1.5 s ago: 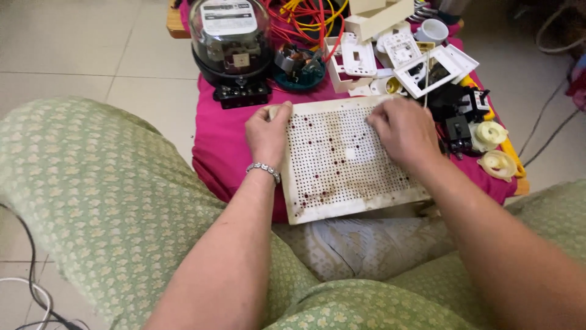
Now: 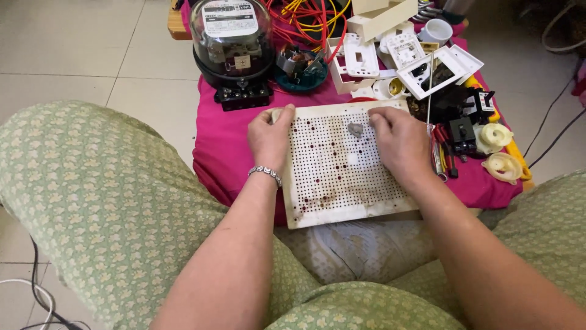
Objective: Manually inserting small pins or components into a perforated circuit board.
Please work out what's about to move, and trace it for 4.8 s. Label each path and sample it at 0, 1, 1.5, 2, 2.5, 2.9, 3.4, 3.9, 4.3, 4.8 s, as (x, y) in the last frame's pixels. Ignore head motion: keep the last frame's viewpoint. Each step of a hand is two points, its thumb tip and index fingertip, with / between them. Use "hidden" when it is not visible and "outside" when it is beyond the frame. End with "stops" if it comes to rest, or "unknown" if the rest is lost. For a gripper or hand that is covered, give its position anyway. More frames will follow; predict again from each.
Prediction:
left hand: (293, 110)/(287, 115) (293, 110)/(286, 114) (291, 110)/(285, 115) (290, 109)/(284, 116) (291, 110)/(285, 116) (292, 109)/(284, 115) (294, 110)/(288, 117) (288, 107)/(289, 118) (266, 103)/(288, 121) (256, 103)/(288, 118)
right hand: (378, 119)/(372, 117) (335, 115)/(338, 112) (327, 119)/(328, 120) (317, 118)/(317, 123) (310, 126)/(311, 122) (306, 112)/(309, 110) (303, 114)/(305, 113) (299, 112)/(302, 113) (298, 116)/(302, 114) (289, 117)/(293, 114)

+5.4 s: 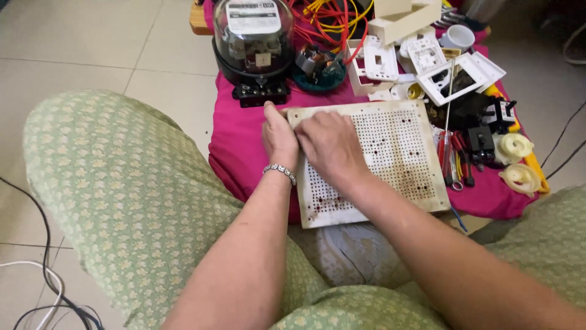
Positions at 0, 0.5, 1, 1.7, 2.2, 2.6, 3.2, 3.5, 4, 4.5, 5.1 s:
right hand: (299, 135)/(301, 135) (302, 139)/(300, 141) (298, 137)/(299, 137) (296, 128)/(298, 126) (294, 123)/(294, 120) (295, 122)/(296, 120) (294, 127)/(297, 126) (293, 124)/(294, 122) (297, 114)/(298, 114) (296, 112)/(296, 110) (308, 109)/(309, 110)

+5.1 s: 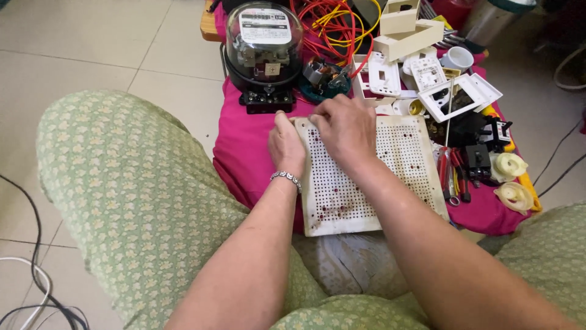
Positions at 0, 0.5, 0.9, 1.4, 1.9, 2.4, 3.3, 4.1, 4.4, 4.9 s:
left hand: (280, 108)/(306, 125) (280, 109)/(305, 127) (281, 108)/(304, 126) (280, 111)/(304, 126) (279, 109)/(302, 127) (280, 110)/(302, 127) (280, 110)/(304, 126) (278, 109)/(302, 126) (290, 111)/(305, 129) (303, 115)/(306, 123)
right hand: (316, 118)/(317, 119) (310, 118)/(312, 117) (312, 117)/(315, 117) (307, 130)/(311, 128) (308, 133)/(311, 132) (310, 136)/(313, 135) (302, 137)/(305, 135) (307, 151)/(306, 150) (369, 139)/(369, 141) (362, 132)/(366, 131)

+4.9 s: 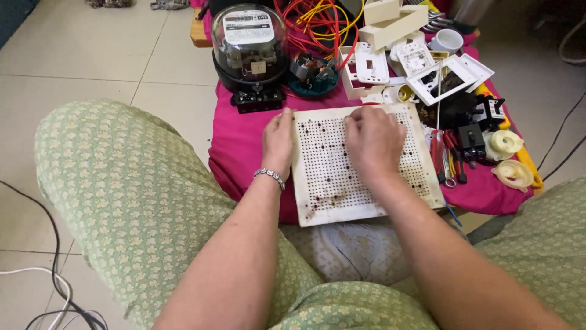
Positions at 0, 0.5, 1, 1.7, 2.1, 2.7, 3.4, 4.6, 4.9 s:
right hand: (348, 121)/(354, 120) (331, 114)/(332, 113) (348, 120)/(348, 122) (377, 124)/(377, 126) (349, 131)/(347, 135) (347, 117)/(348, 120) (343, 117)/(348, 118) (409, 119)/(415, 123) (412, 113)/(418, 117)

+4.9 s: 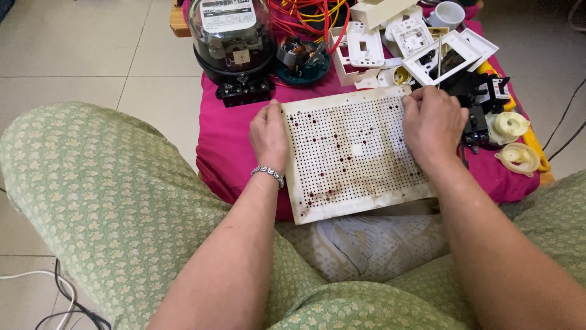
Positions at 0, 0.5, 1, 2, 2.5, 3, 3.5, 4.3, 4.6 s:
right hand: (406, 100)/(413, 104) (414, 113)/(421, 117) (414, 106)/(417, 111) (416, 109)/(419, 111) (410, 107)/(414, 109) (401, 100)/(406, 100) (393, 102)/(398, 105) (374, 95)/(379, 95) (367, 96)/(372, 96)

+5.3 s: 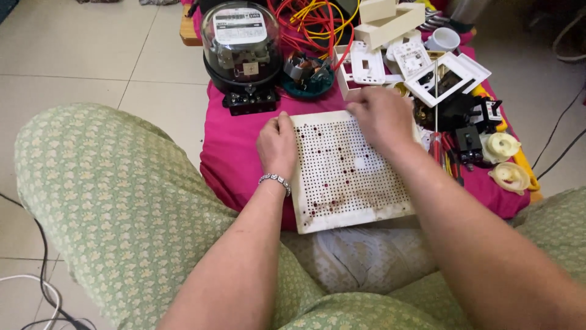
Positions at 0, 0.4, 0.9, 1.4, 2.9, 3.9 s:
right hand: (352, 108)/(353, 105) (346, 109)/(347, 105) (395, 104)/(401, 104) (389, 123)/(392, 124) (415, 131)/(422, 133) (399, 144)/(404, 147)

